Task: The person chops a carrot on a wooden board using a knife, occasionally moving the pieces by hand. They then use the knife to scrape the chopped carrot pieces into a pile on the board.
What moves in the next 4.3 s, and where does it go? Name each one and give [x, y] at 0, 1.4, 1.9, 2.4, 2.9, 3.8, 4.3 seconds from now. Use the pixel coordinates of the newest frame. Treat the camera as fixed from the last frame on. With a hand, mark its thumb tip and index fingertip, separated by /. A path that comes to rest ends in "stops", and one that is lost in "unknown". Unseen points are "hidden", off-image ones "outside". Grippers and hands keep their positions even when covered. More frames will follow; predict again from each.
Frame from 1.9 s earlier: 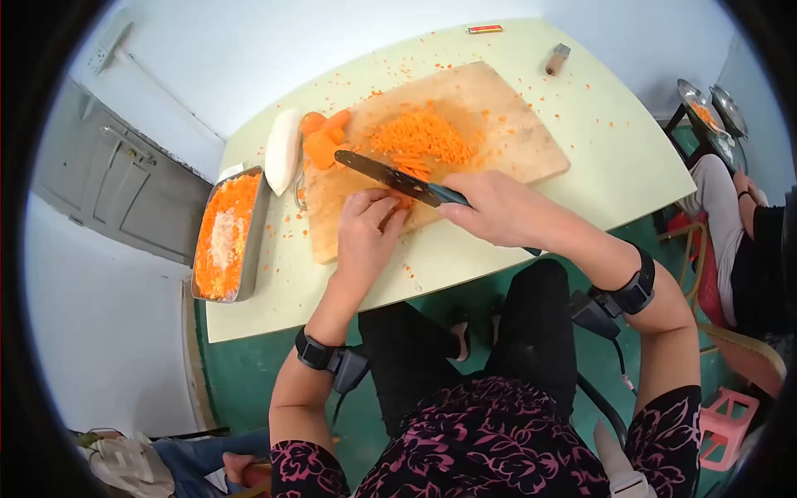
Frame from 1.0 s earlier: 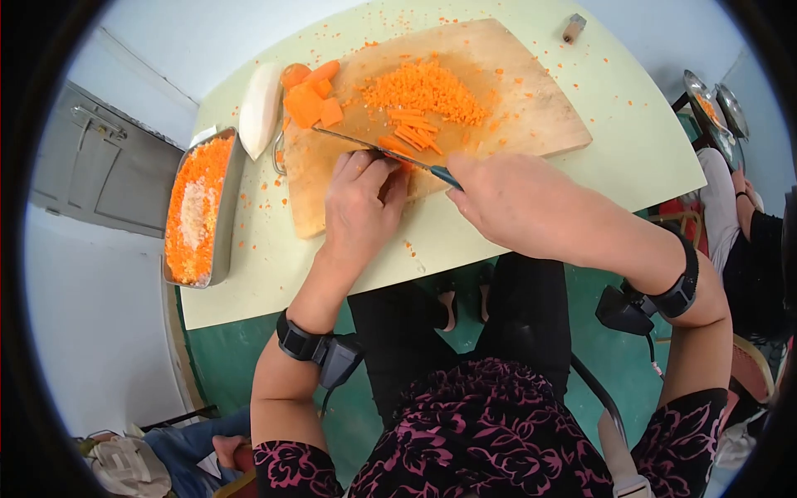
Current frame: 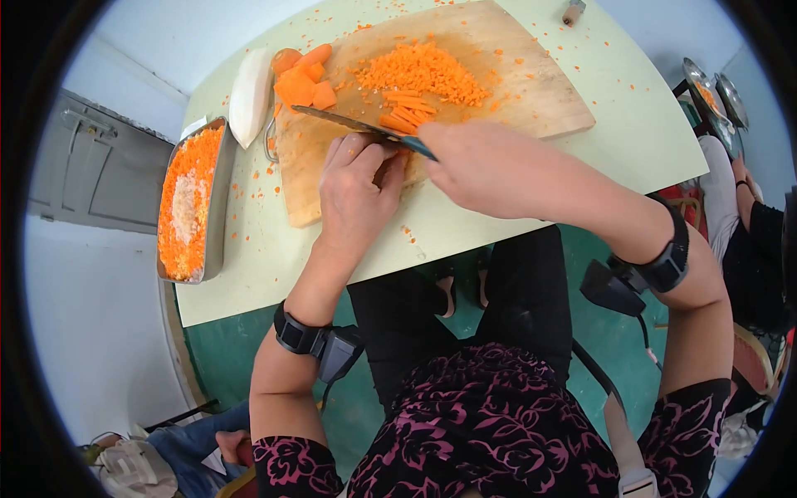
right hand: [437, 159]/[449, 157] [428, 160]/[447, 152] [450, 173]/[467, 163] [426, 150]/[445, 149] [411, 155]/[432, 155] [443, 175]/[461, 168] [424, 164]/[439, 157]

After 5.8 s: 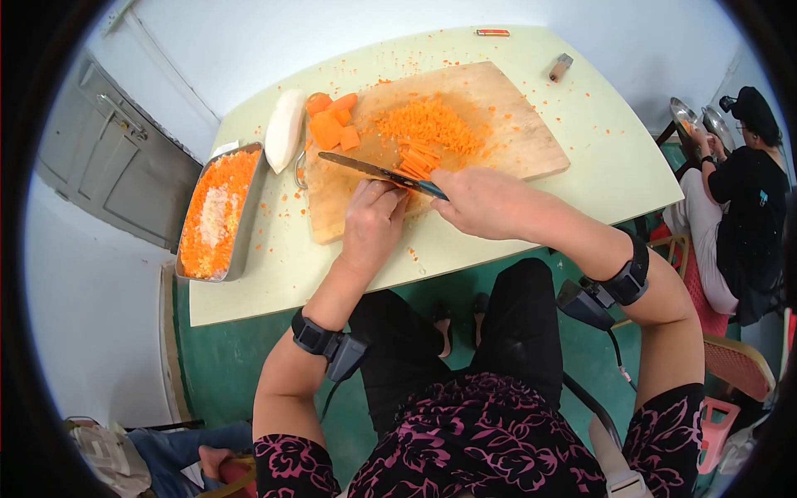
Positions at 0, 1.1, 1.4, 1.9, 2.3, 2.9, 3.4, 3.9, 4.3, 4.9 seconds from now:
black kitchen knife with teal handle: [405, 182] [444, 127] [443, 121] [460, 119] [517, 125] [513, 136] [510, 137] stops
bunch of carrot strips: [407, 178] [412, 172] [418, 171] [409, 158] [415, 166] [422, 164] [422, 164] [416, 163] [416, 161] [429, 164]
left hand: [402, 198]/[404, 192] [391, 185]/[389, 181] [372, 95]/[421, 106] [369, 120]/[391, 119] [403, 132]/[396, 120] [408, 135]/[402, 123] [397, 137]/[408, 123] [401, 186]/[411, 135] [407, 187]/[422, 140] [424, 176]/[433, 153]
right hand: [436, 204]/[450, 194] [467, 143]/[462, 157] [476, 137]/[459, 151] [484, 133]/[477, 146] [514, 155]/[514, 164] [515, 160]/[513, 172] [512, 163]/[510, 176] stops

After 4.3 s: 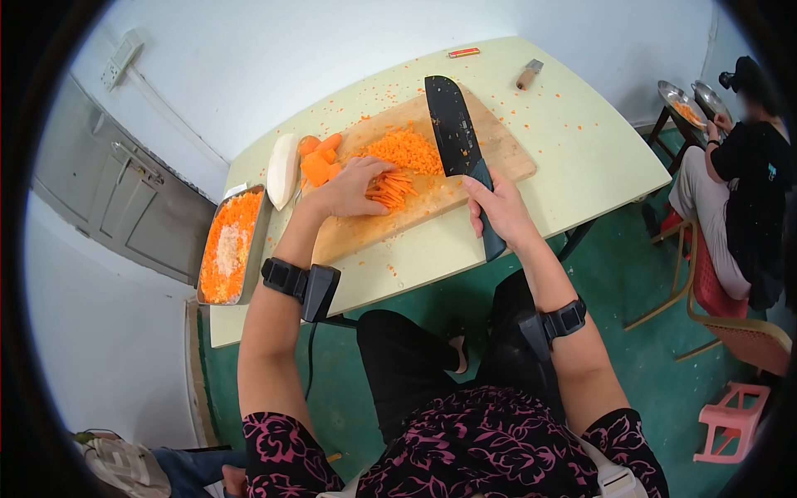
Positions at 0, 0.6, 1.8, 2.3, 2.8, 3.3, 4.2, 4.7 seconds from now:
bunch of carrot strips: [390, 188] [400, 189] [364, 195] stops
left hand: [383, 212]/[394, 168] [395, 200]/[402, 179] [353, 181]/[358, 176] [359, 187]/[359, 181] [369, 197]/[360, 185] [364, 187]/[357, 180] [352, 183]/[353, 180] [368, 207]/[357, 188]

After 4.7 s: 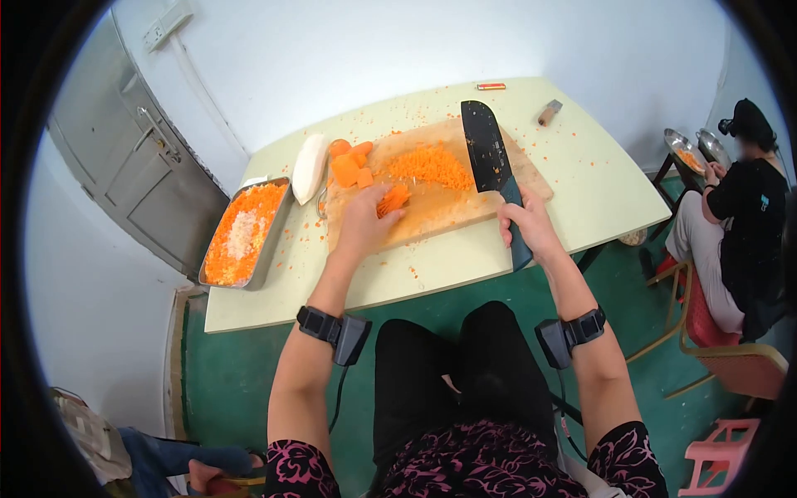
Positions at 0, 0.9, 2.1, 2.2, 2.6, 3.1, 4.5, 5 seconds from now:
black kitchen knife with teal handle: [492, 172] [441, 200] [463, 175] [466, 178] [467, 185] [459, 203] [431, 197] [431, 192]
bunch of carrot strips: [392, 199] [401, 196] [402, 198] [405, 196] [411, 194] [393, 202] [394, 201] [396, 195]
left hand: [398, 210]/[389, 191] [395, 202]/[393, 196] [410, 199]/[403, 188] [414, 197]/[408, 188] [408, 190]/[404, 187] [398, 215]/[378, 190] [395, 208]/[389, 201] [395, 205]/[389, 201]
right hand: [499, 204]/[499, 199] [461, 214]/[459, 195] [489, 195]/[488, 163] [493, 199]/[493, 170] [496, 208]/[496, 180] [483, 223]/[484, 203] [470, 222]/[461, 189] [467, 222]/[457, 189]

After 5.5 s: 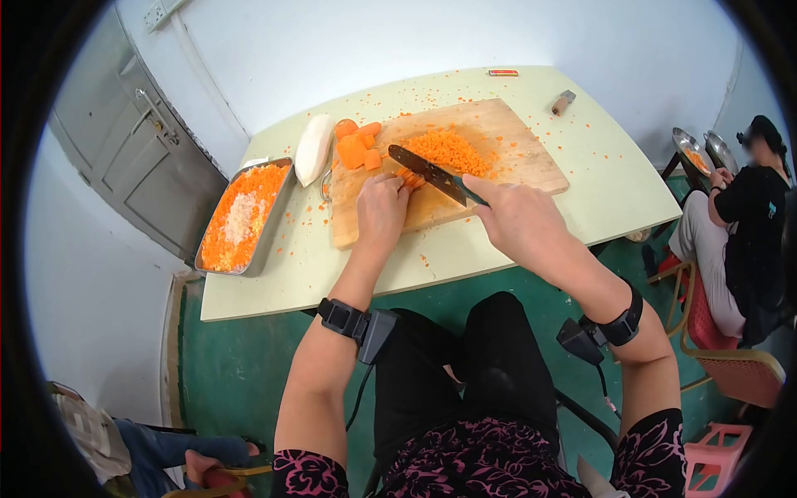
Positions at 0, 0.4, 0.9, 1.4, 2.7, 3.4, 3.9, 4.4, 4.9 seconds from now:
black kitchen knife with teal handle: [448, 183] [443, 171] [439, 177] [440, 185] [436, 186] [432, 169] [433, 179] [435, 187] [441, 183]
right hand: [485, 209]/[475, 181] [484, 205]/[475, 175] [479, 205]/[471, 175] [475, 207]/[469, 181] [471, 210]/[464, 185] [470, 204]/[461, 178] [469, 203]/[464, 177] [467, 210]/[461, 182] [474, 203]/[469, 178]

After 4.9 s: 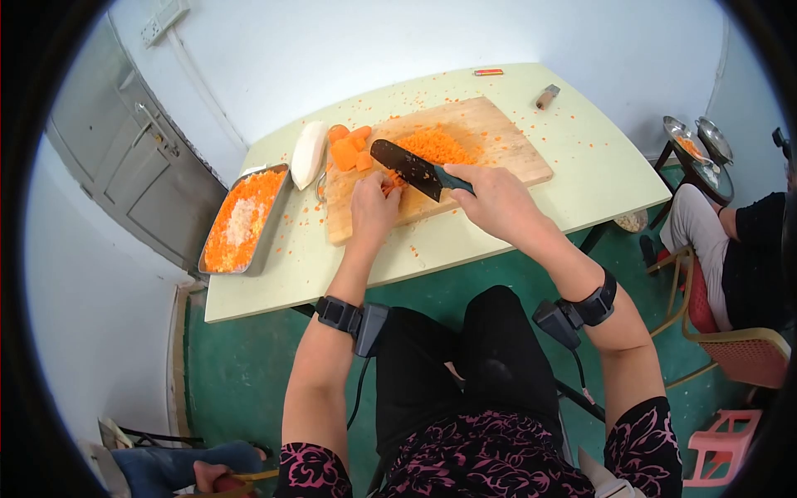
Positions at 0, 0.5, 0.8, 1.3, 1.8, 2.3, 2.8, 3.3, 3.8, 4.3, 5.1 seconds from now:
black kitchen knife with teal handle: [425, 176] [427, 174] [428, 174] [423, 177] [419, 178] [413, 172] [413, 163] [414, 171] [416, 181] [415, 183] [424, 177]

